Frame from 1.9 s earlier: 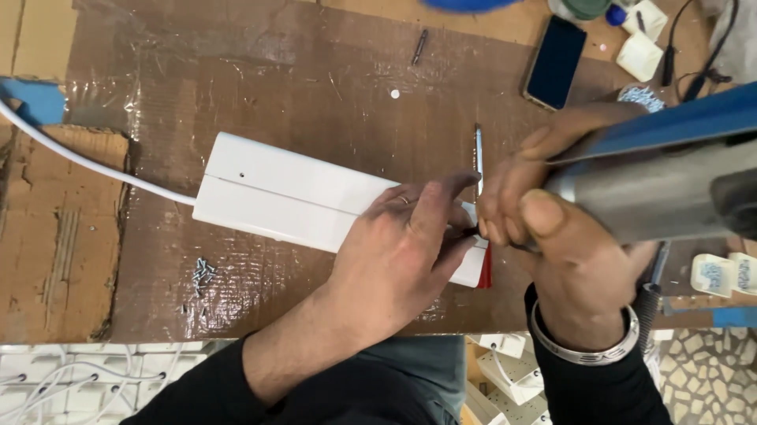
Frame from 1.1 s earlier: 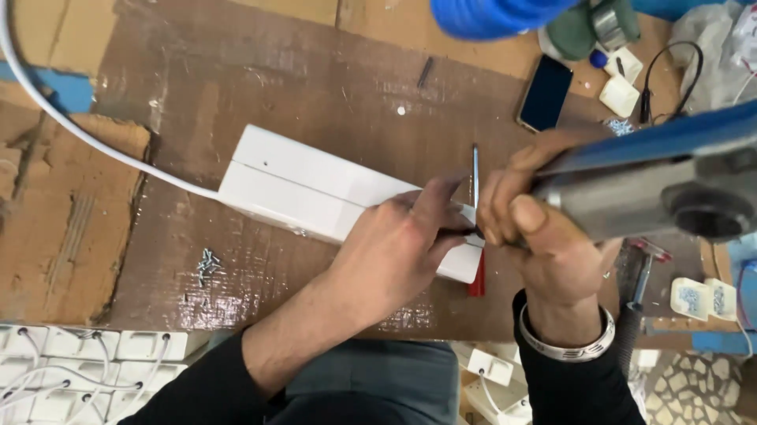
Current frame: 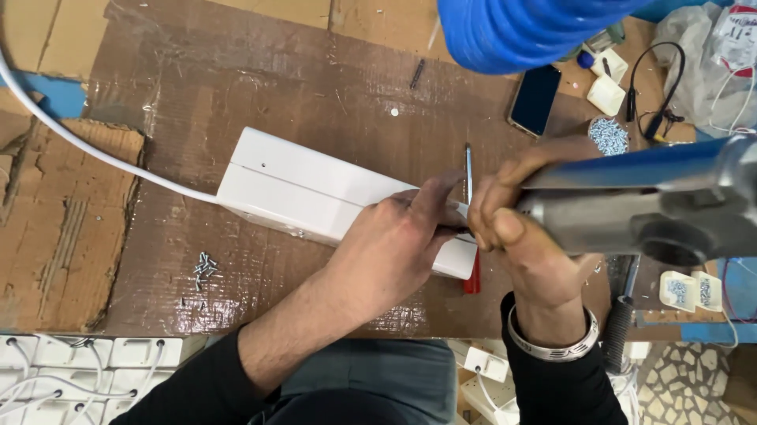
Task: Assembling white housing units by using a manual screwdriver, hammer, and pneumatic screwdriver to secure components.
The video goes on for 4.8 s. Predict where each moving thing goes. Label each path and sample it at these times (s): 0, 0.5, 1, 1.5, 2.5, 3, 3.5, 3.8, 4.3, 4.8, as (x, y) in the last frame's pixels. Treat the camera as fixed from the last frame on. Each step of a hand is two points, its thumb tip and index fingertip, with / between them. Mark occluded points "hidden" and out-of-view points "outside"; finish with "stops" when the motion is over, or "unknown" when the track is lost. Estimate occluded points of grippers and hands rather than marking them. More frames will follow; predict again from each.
white housing unit with cable: (343, 203) (344, 202) (346, 203) (347, 204) (291, 251) stops
pneumatic screwdriver with blue hose: (615, 210) (617, 196) (606, 191) (612, 198) (517, 303) (547, 324) (512, 343) (476, 316) (438, 314) (410, 293)
left hand: (441, 235)/(448, 174) (436, 231)/(444, 183) (459, 282)/(456, 199) (458, 283)/(452, 216) (173, 245)/(173, 229) (186, 233)/(193, 227) (200, 277)/(209, 271) (255, 320)/(275, 294) (256, 324)/(267, 293) (273, 333)/(282, 314)
right hand: (505, 216)/(523, 175) (511, 206)/(524, 179) (503, 203)/(520, 169) (505, 209)/(523, 172) (557, 277)/(557, 282) (557, 313)/(546, 284) (504, 337)/(485, 288) (473, 314)/(463, 268) (428, 307)/(418, 260) (388, 294)/(379, 250)

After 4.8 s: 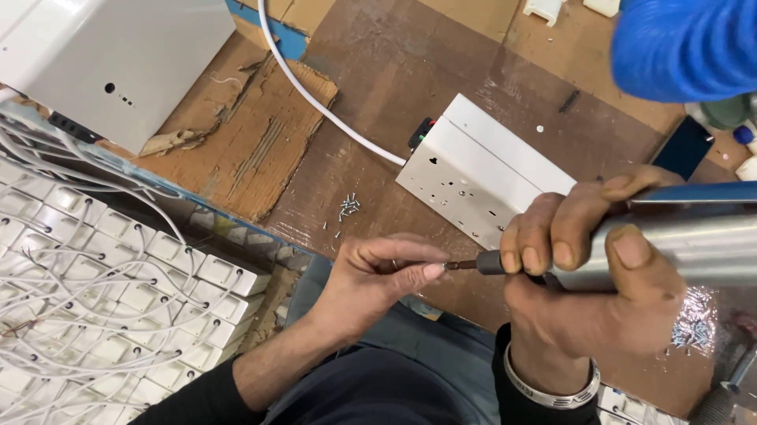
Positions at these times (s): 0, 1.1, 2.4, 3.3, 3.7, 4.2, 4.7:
white housing unit with cable: (491, 177) (553, 147) (542, 120) (535, 120) (534, 123) (533, 124) (532, 130)
pneumatic screwdriver with blue hose: (639, 250) outside outside outside outside stops
small silver screw: (442, 267) (516, 100) (506, 93) (503, 93) (501, 93) (501, 94) hidden
left hand: (434, 275)/(442, 264) (482, 138)/(485, 65) (511, 118)/(500, 105) stops
right hand: (623, 242)/(607, 213) (601, 2)/outside (570, 11)/(579, 1) (568, 10)/outside (563, 11)/outside (565, 14)/outside (541, 28)/outside

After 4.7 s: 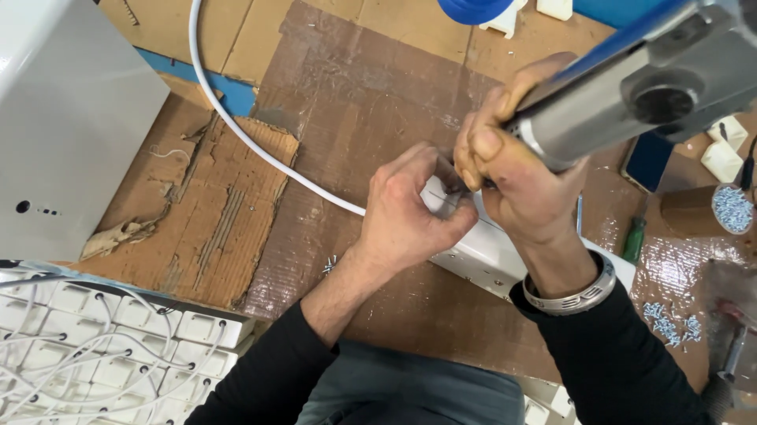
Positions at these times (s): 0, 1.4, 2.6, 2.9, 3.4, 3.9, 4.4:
white housing unit with cable: (487, 246) (463, 290) (472, 259) (503, 250) (575, 296) (593, 274) (508, 294)
pneumatic screwdriver with blue hose: (597, 109) (537, 165) (528, 131) stops
left hand: (464, 199)/(452, 182) (406, 249)/(397, 214) (440, 332)/(401, 233) (520, 379)/(473, 249) outside/(526, 302) (535, 344)/(598, 254) (492, 312)/(599, 316)
right hand: (480, 136)/(508, 97) (523, 184)/(547, 157) (533, 313)/(510, 297) (555, 304)/(582, 265) (676, 226)/(615, 191) (722, 299)/(681, 239) (522, 374)/(577, 351)

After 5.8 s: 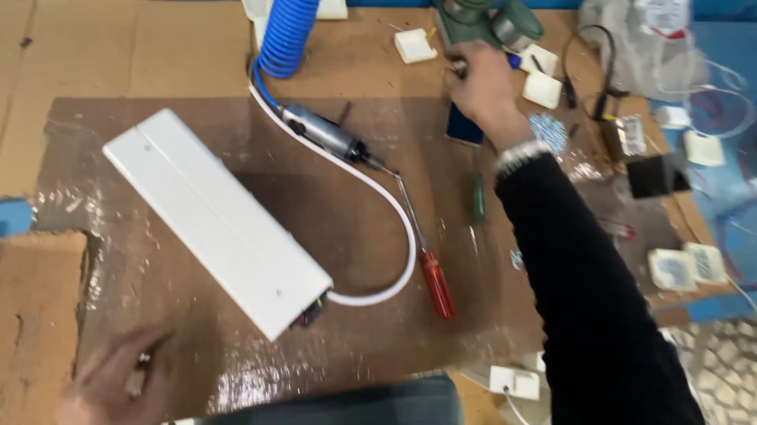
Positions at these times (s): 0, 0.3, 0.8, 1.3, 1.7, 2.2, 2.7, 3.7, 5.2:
white plastic terminal cover: (414, 46) (404, 42) (406, 382) (370, 358) (391, 357) (390, 355) (392, 354) (387, 350) (377, 359)
left hand: (166, 353)/(165, 332) (136, 388)/(133, 376) (393, 393)/(399, 358) (353, 366)/(359, 352) (385, 366)/(385, 349) (384, 364)/(385, 347) (386, 364)/(385, 346) (383, 359)/(383, 344) (367, 368)/(365, 330)
right hand: (444, 73)/(447, 56) (412, 55)/(410, 47) (452, 377)/(442, 362) (560, 277)/(567, 270) (546, 274)/(556, 269) (561, 276)/(567, 262) (532, 283)/(538, 269) (519, 275)/(523, 269) (489, 293)/(495, 282)

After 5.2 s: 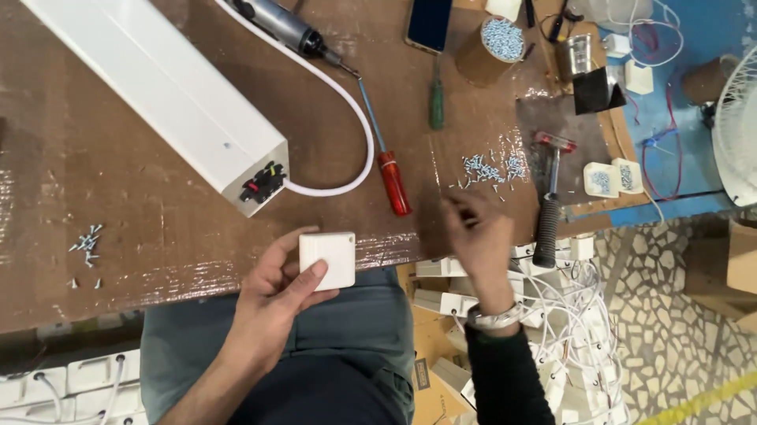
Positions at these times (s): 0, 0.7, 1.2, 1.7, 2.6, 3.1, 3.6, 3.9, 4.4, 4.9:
red-handled screwdriver: (386, 158) (386, 158) (386, 158) (386, 158) (386, 158) (386, 158) (402, 165) (447, 233) (441, 269) (435, 263)
white plastic terminal cover: (328, 260) (338, 259) (318, 240) (313, 239) (311, 273) (308, 274) (281, 234) (278, 217) stops
left hand: (317, 266)/(316, 234) (324, 257)/(328, 238) (303, 239)/(298, 224) (295, 237)/(295, 223) (293, 276)/(290, 255) (307, 308)/(301, 251) (282, 271)/(284, 232) (283, 252)/(281, 210) (281, 245)/(272, 201) (279, 252)/(281, 215)
right hand: (442, 206)/(448, 195) (441, 189)/(458, 183) (334, 282)/(335, 272) (334, 273)/(334, 264) (338, 255)/(330, 240) (336, 250)/(325, 237) (397, 187)/(404, 165) (460, 253)/(447, 231) (445, 296)/(443, 263) (438, 292)/(438, 259)

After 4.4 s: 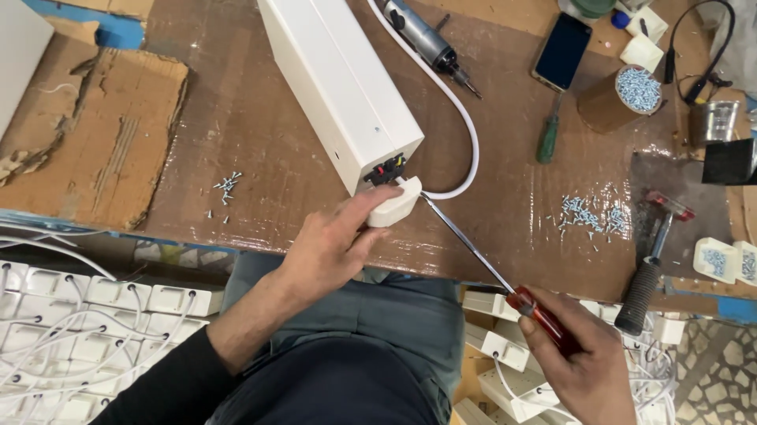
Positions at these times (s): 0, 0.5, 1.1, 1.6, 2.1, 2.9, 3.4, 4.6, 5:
red-handled screwdriver: (518, 297) (512, 291) (501, 268) (500, 272) (497, 272) (492, 270) (492, 265) (487, 272) (487, 272)
white plastic terminal cover: (396, 203) (397, 208) (393, 179) (400, 174) (389, 171) stops
left hand: (384, 232)/(392, 191) (382, 238)/(397, 204) (380, 209)/(379, 171) (364, 204)/(383, 173) (360, 198)/(382, 176) (367, 186)/(357, 176) (385, 177)/(360, 177) (376, 174)/(358, 174) (378, 175)/(359, 175)
right hand: (525, 324)/(530, 291) (518, 318)/(524, 286) (512, 290)/(504, 267) (517, 292)/(504, 271) (515, 288)/(502, 268) (507, 286)/(495, 264) (498, 286)/(499, 262) (499, 274)/(485, 277) (497, 275)/(477, 280)

